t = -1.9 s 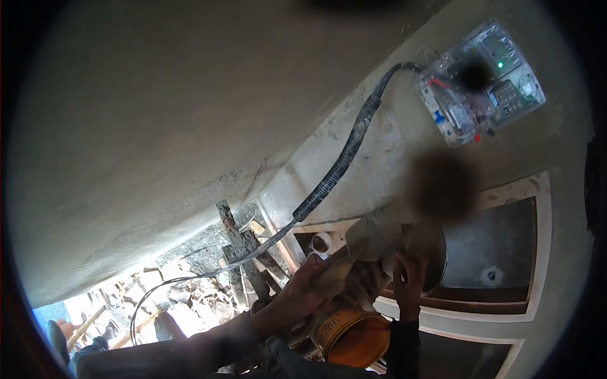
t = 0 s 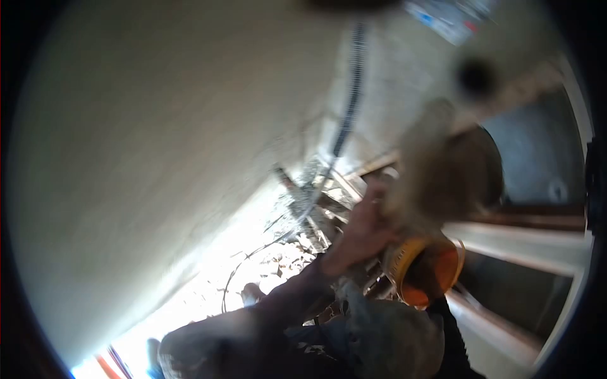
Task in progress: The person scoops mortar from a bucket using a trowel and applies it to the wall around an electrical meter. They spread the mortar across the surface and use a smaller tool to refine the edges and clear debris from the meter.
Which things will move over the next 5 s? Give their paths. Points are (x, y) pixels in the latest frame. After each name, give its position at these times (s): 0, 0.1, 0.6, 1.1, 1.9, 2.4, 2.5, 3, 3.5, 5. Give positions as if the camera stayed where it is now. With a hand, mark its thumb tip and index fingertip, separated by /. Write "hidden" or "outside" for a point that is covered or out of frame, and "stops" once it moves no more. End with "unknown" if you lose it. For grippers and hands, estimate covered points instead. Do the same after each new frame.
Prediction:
large wooden-handled trowel: (415, 166) (419, 171) hidden hidden hidden hidden hidden hidden (405, 160) (426, 148)
left hand: (402, 209)/(394, 189) (409, 213)/(397, 188) (406, 191)/(405, 174) (335, 193)/(334, 176) (236, 252)/(232, 242) (232, 260)/(229, 250) (236, 253)/(233, 243) unknown
right hand: (410, 247)/(406, 235) (391, 246)/(391, 233) (317, 251)/(318, 240) (288, 274)/(288, 266) (284, 313)/(284, 308) (289, 312)/(288, 307) (288, 311)/(287, 306) (293, 274)/(294, 268) (428, 269)/(430, 262) (540, 148)/(562, 143)

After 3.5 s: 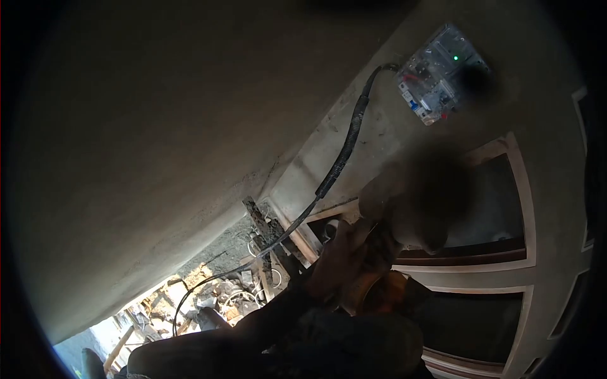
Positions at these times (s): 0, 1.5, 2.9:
large wooden-handled trowel: (377, 207) (397, 198) (384, 196)
left hand: (364, 244)/(355, 225) (389, 256)/(372, 240) (381, 252)/(366, 236)
right hand: (382, 302)/(383, 297) (479, 196)/(496, 191) (448, 5)/outside

